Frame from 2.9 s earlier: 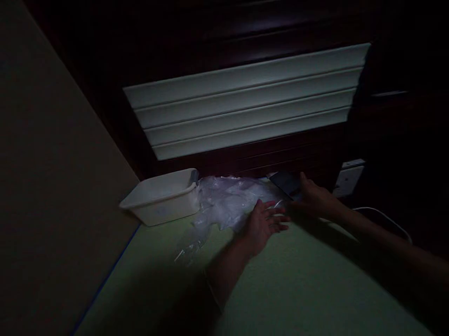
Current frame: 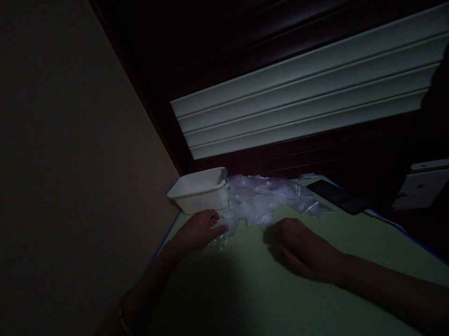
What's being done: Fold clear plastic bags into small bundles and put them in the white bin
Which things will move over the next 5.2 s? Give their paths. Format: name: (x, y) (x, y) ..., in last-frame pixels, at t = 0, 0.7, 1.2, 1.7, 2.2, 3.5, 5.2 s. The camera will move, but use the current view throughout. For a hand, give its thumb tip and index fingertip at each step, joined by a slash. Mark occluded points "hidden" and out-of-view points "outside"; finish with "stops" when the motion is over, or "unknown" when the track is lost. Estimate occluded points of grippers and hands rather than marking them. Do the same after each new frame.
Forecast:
clear plastic bag: (226, 231) (264, 221) (272, 225) (266, 238) (265, 254) (289, 264) (282, 274)
left hand: (227, 226)/(221, 224) (256, 209)/(252, 214) (255, 214)/(252, 219) (245, 212)/(243, 216) (252, 240)/(247, 233) (275, 295)/(260, 238) (266, 268)/(259, 246)
right hand: (282, 251)/(274, 247) (304, 198)/(288, 205) (298, 230)/(295, 229) (303, 292)/(295, 295) (293, 268)/(295, 267) (292, 248)/(282, 226) unknown

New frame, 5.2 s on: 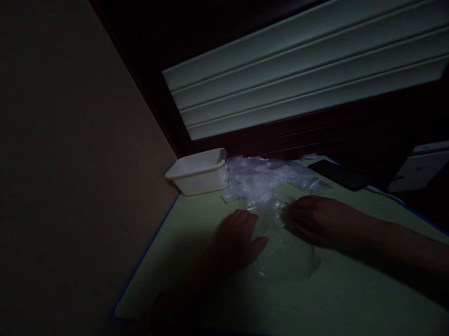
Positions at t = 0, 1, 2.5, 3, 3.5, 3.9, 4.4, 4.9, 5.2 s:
clear plastic bag: (281, 245) (294, 255) (290, 250) (292, 252) (291, 251) (291, 252) (290, 253) (294, 252) (295, 254)
left hand: (265, 240)/(259, 221) (264, 242)/(278, 233) (256, 218)/(247, 198) (258, 226)/(252, 208) (238, 219)/(238, 202) (241, 214)/(241, 200) (265, 254)/(265, 224) (273, 257)/(274, 229) (273, 258)/(274, 232)

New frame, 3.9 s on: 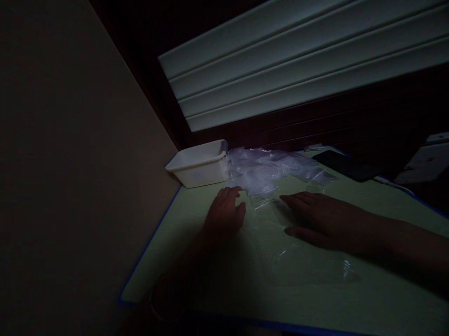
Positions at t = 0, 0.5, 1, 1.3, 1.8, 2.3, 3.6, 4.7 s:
clear plastic bag: (295, 245) (294, 245) (298, 245) (298, 246) (300, 249) stops
left hand: (243, 206)/(243, 192) (267, 246)/(267, 216) (275, 250)/(277, 221) (276, 250)/(277, 224) (278, 252)/(279, 225) (281, 246)/(281, 223) (291, 268)/(292, 233) (274, 219)/(272, 195)
right hand: (292, 230)/(280, 201) (303, 192)/(297, 178) unknown

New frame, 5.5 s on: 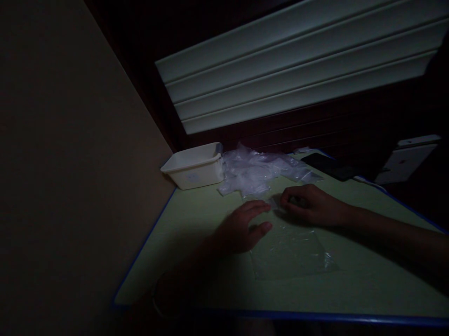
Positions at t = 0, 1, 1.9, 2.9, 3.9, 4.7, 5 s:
left hand: (271, 227)/(274, 209) (272, 235)/(262, 192) (274, 239)/(262, 191) unknown
right hand: (286, 207)/(284, 210) (286, 219)/(279, 211) (286, 215)/(283, 215) (290, 213)/(277, 206) (290, 193)/(288, 193) (288, 189)/(291, 196) (290, 182)/(291, 197)

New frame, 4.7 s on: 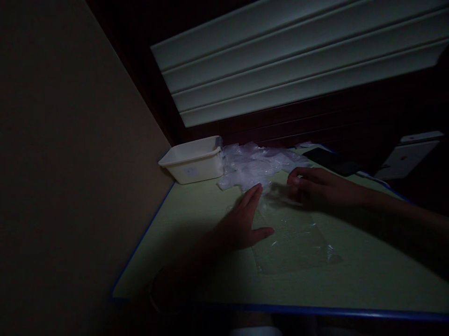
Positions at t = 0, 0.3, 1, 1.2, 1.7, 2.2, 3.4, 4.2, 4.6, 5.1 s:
left hand: (274, 234)/(264, 187) (274, 235)/(265, 187) (274, 229)/(267, 188) (275, 231)/(274, 194) (280, 247)/(283, 209) (283, 258)/(291, 218) (281, 248)/(284, 221) (281, 252)/(286, 223) (261, 209)/(260, 199) (253, 197)/(252, 193)
right hand: (290, 183)/(292, 190) (292, 176)/(293, 191) (288, 182)/(288, 196) (288, 182)/(288, 198) (287, 183)/(288, 199) (289, 191)/(277, 188) (287, 205)/(275, 200) (283, 208)/(266, 191) (284, 210)/(269, 200) (284, 210)/(269, 201)

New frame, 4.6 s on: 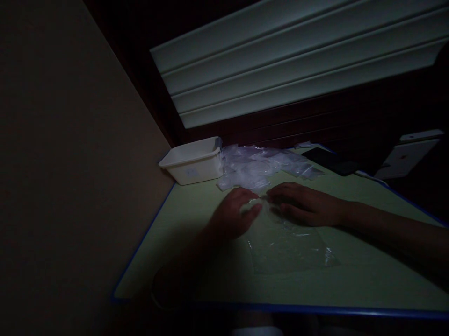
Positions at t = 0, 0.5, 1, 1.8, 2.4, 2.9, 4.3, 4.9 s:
left hand: (260, 209)/(260, 200) (252, 198)/(251, 193) (256, 202)/(252, 191) (262, 212)/(261, 186) (260, 212)/(268, 193) (264, 218)/(272, 218) (264, 219)/(271, 209) (265, 221)/(270, 213)

